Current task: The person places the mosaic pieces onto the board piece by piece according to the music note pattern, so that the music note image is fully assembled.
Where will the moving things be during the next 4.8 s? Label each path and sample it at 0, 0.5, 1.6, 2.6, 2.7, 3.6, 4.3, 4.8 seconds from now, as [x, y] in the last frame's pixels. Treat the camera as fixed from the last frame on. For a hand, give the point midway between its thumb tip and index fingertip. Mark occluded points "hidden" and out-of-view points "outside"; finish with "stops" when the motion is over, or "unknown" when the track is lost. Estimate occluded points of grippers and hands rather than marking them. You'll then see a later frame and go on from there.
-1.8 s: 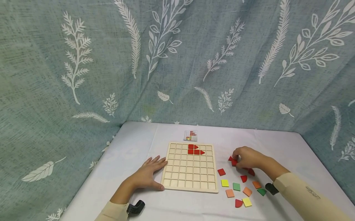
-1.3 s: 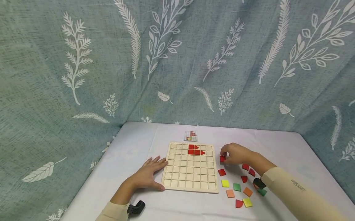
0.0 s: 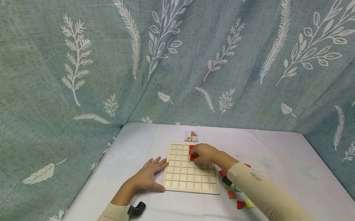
right hand: [185, 158] [183, 158] [183, 159] [183, 159] [183, 159] [189, 158] [210, 158] [216, 163]

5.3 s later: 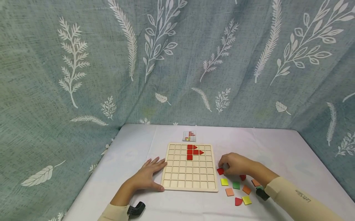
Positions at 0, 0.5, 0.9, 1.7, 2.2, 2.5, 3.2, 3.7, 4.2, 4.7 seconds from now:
red square tile: [221, 171] [221, 171] [218, 164] [205, 160] [200, 159] [199, 159] [196, 158] stops
right hand: [214, 170] [213, 172] [211, 165] [198, 160] [193, 159] [192, 158] [189, 158] stops

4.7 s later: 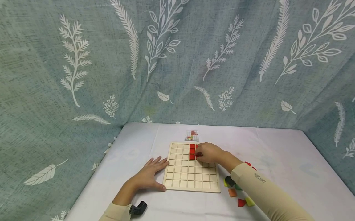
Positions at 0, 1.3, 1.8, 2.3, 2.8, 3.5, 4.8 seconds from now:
red square tile: [248, 165] [248, 165] [248, 165] [248, 165] [248, 165] [247, 165] [241, 162]
right hand: [189, 157] [206, 155] [216, 154] [227, 158] [235, 161] [238, 167] [233, 164]

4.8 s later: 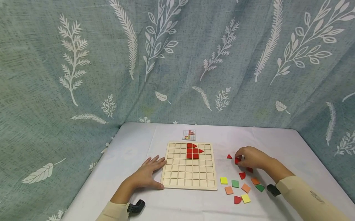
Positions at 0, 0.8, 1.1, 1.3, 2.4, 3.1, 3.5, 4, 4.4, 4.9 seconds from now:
red square tile: [237, 161] [217, 157] [213, 156] [211, 156] [203, 156] stops
right hand: [229, 162] [210, 157] [206, 157] [203, 156] [195, 156] [194, 157] [194, 157] [193, 157] [194, 156] [198, 157]

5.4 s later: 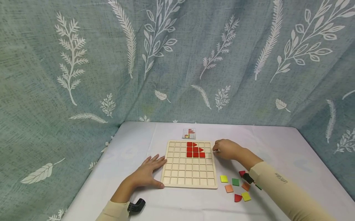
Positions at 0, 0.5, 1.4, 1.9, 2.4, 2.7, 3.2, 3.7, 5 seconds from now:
red triangle tile: hidden [229, 155] [229, 152] [229, 153] [229, 153] [226, 152] [220, 156] [221, 154] [211, 152]
right hand: [208, 152] [222, 153] [220, 157] [220, 157] [220, 157] [217, 156] [214, 157] [213, 155] [202, 155]

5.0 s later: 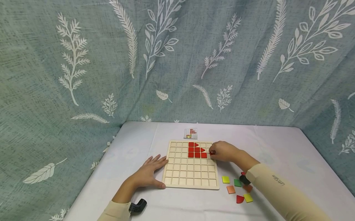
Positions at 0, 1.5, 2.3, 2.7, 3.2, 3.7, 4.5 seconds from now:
right hand: [203, 155] [203, 157] [209, 157] [217, 157] [226, 160] [234, 162] [245, 174]

